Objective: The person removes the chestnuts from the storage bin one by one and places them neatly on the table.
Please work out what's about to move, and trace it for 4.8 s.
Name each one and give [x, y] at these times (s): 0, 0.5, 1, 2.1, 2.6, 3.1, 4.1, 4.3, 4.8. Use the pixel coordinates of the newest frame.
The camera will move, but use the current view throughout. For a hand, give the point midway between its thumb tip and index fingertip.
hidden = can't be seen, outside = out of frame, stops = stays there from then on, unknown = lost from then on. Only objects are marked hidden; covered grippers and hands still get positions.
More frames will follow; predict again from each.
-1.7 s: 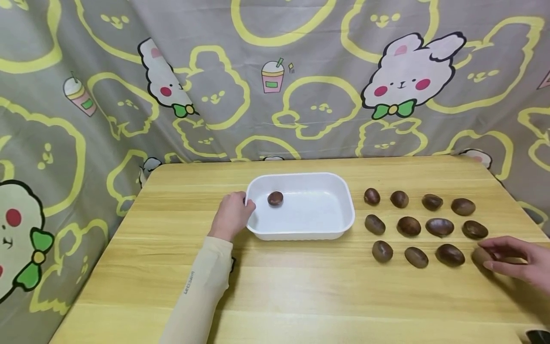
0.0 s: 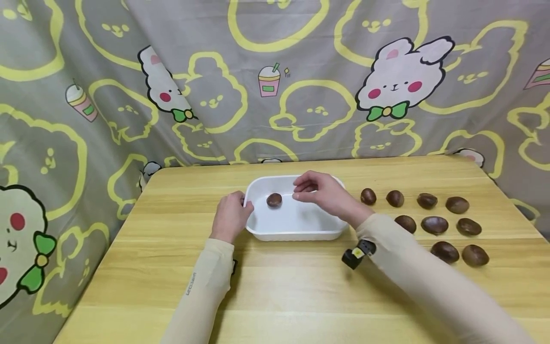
brown chestnut: [274, 200] [274, 200] [274, 200] [275, 205] [279, 193] [296, 195] [360, 228] [370, 241] [382, 271]
right hand: [295, 192] [278, 198] [274, 198] [274, 208] [278, 196] [296, 198] [359, 229] [370, 241] [384, 272]

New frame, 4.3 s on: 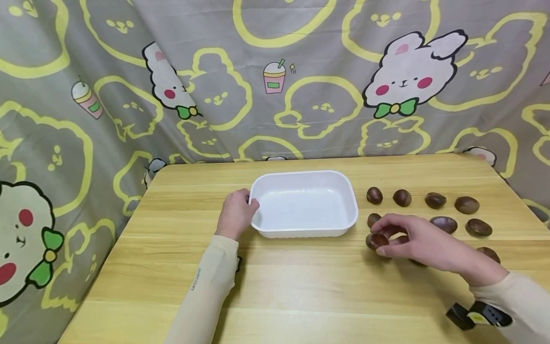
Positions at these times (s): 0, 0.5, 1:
brown chestnut: [376, 242] [388, 272] [394, 286]
right hand: [376, 242] [390, 274] [394, 289]

